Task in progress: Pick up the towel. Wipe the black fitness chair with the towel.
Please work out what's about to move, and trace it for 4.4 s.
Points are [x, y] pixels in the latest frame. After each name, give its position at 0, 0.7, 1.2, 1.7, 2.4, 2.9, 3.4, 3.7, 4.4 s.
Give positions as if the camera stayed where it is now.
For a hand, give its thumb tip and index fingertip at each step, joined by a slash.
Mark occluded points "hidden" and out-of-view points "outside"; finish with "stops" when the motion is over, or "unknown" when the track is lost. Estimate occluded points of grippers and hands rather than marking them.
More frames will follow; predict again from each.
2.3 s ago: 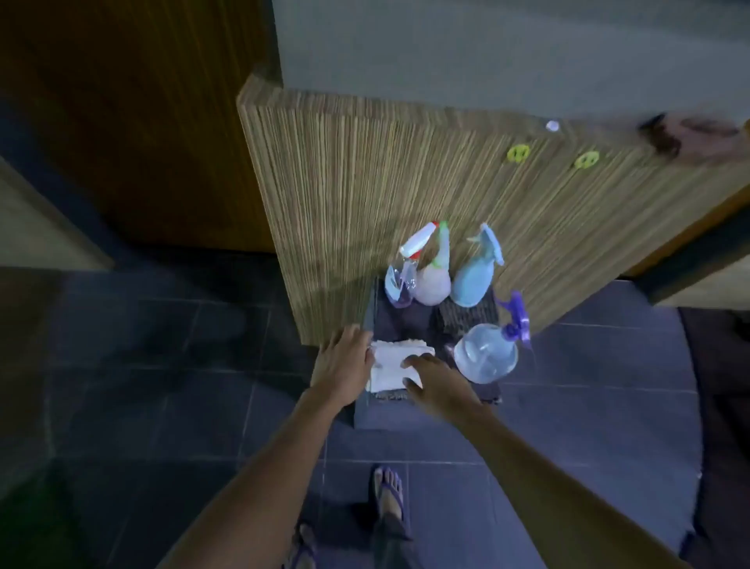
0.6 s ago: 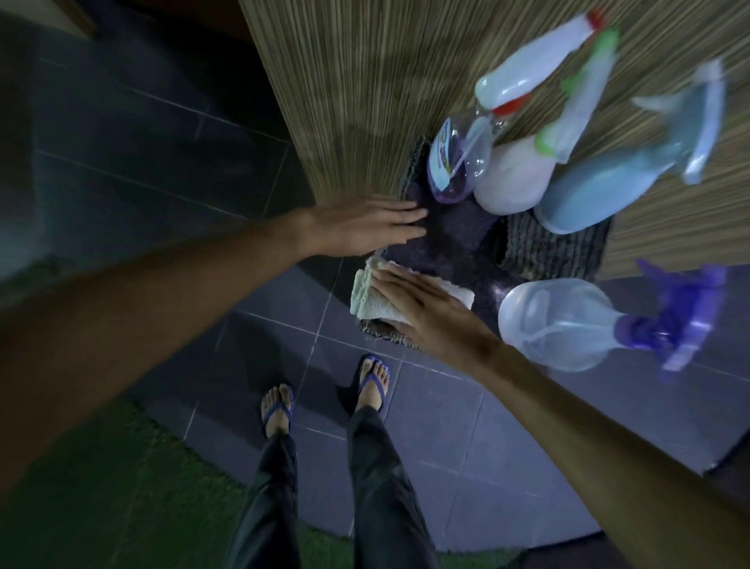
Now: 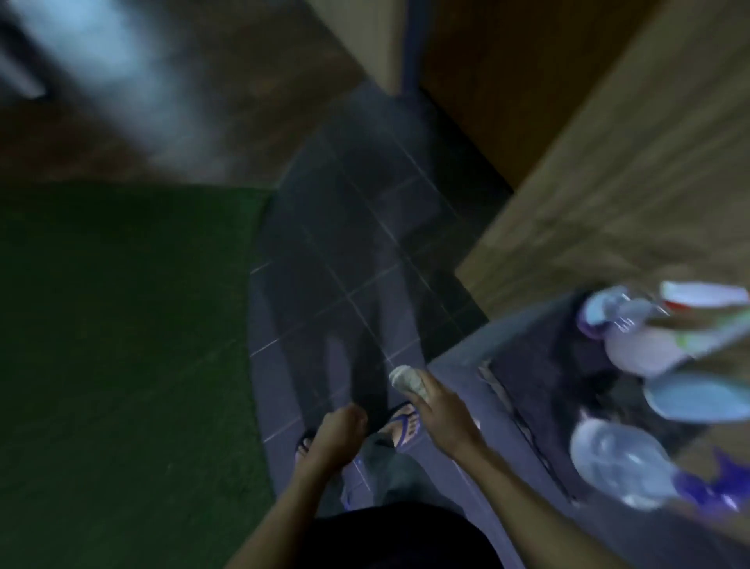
folded white towel: [415, 386] outside outside outside outside outside hidden hidden hidden
left hand: [358, 417]/[359, 428] outside outside outside outside outside unknown
right hand: [408, 395]/[402, 380] outside outside outside outside outside unknown

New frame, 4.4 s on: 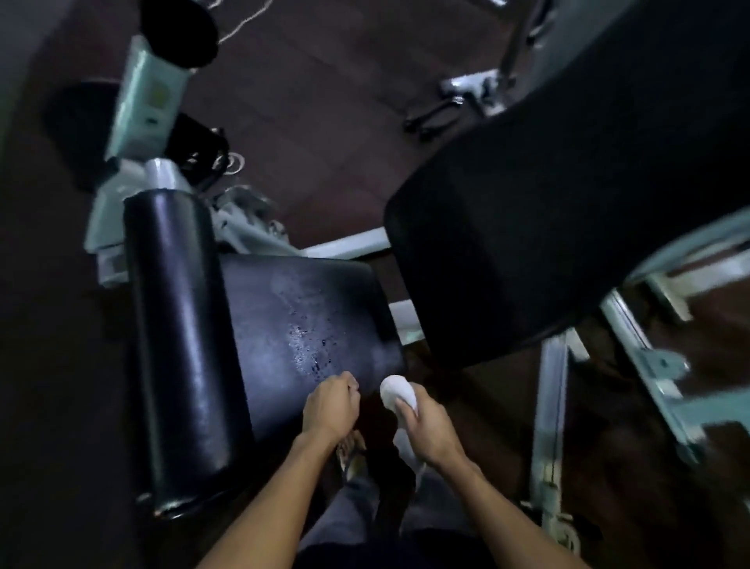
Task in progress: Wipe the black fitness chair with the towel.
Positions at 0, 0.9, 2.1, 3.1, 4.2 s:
folded white towel: [400, 405] [351, 339] [326, 285] [377, 348] [331, 342]
left hand: [350, 388]/[355, 389] [296, 341]/[269, 325] [288, 336]/[269, 322] [288, 338]/[269, 324] [347, 338]/[332, 319]
right hand: [399, 400]/[402, 387] [334, 353]/[339, 328] [313, 287]/[315, 272] [368, 348]/[368, 329] [355, 323]/[357, 302]

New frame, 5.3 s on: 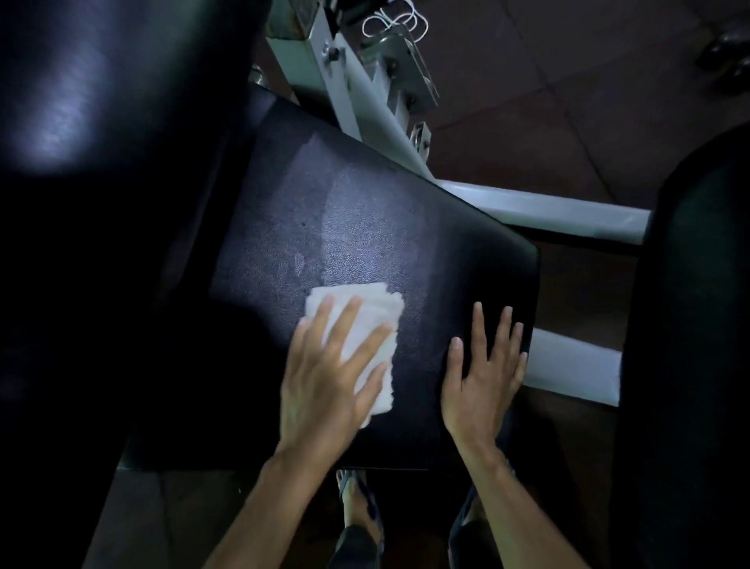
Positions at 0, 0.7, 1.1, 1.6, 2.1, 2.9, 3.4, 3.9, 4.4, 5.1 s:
folded white towel: [354, 348] [347, 401] [410, 234] [380, 386] [425, 332] [434, 350] [517, 289] [468, 405] [432, 382] [441, 347]
left hand: [379, 360]/[378, 323] [362, 421]/[370, 381] [435, 242]/[435, 214] [388, 398]/[405, 360] [453, 335]/[444, 281] [367, 291]/[355, 248] stops
right hand: [460, 342]/[483, 309] [461, 341]/[483, 308] [461, 340]/[483, 305] [460, 342]/[484, 309] [481, 343]/[493, 313] [402, 353]/[437, 317] [488, 266]/[522, 260] [444, 403]/[475, 371] [397, 399]/[421, 356] [409, 370]/[449, 330]

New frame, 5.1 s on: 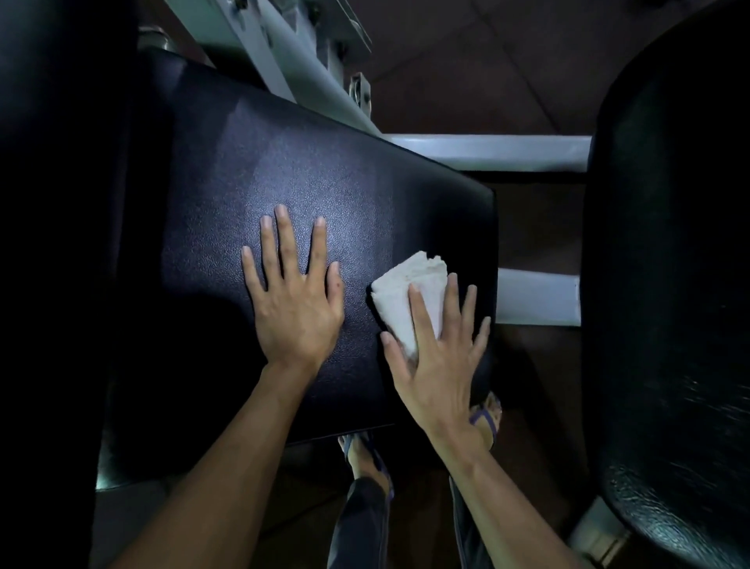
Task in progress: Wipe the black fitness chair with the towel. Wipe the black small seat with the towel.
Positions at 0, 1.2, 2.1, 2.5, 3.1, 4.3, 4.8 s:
folded white towel: [414, 305] outside outside outside hidden outside outside
left hand: [330, 263]/[312, 217] [393, 529]/[390, 499] outside outside outside outside outside
right hand: [386, 333]/[418, 287] outside/[513, 521] outside outside unknown

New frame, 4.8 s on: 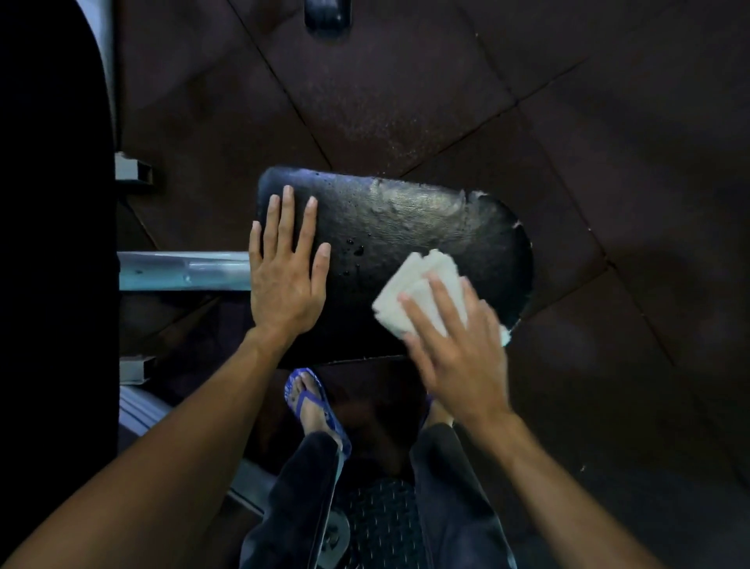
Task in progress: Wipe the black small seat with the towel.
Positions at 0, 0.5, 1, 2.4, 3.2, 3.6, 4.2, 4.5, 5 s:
folded white towel: [430, 303] [422, 316] [399, 276] [341, 210] [353, 315] [385, 254] [398, 275] [491, 281] [433, 280]
left hand: [321, 245]/[305, 200] [322, 247]/[305, 201] [325, 246]/[306, 200] [386, 192]/[371, 175] [383, 328]/[382, 288] [423, 249]/[411, 225] [323, 251]/[306, 212] stops
right hand: [409, 329]/[410, 291] [403, 345]/[405, 306] [373, 286]/[386, 243] [462, 252]/[478, 212] [462, 258]/[477, 217] [464, 257]/[479, 219] [359, 290]/[380, 245] [472, 295]/[493, 254] [424, 335]/[419, 269]

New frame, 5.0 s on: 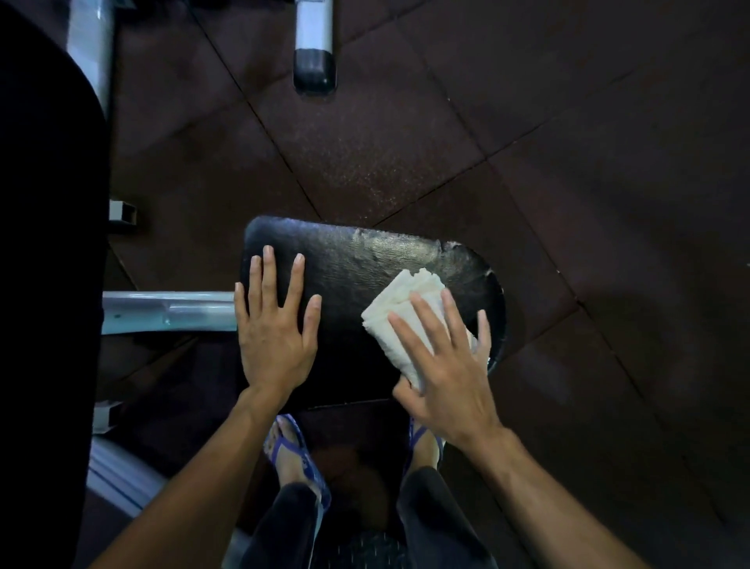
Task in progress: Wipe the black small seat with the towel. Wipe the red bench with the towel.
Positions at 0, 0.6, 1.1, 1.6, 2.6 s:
folded white towel: [412, 325] [426, 308] outside outside outside
left hand: [311, 298]/[291, 258] [316, 329]/[309, 304] outside outside outside
right hand: [405, 378]/[399, 314] [412, 333]/[403, 289] outside outside outside

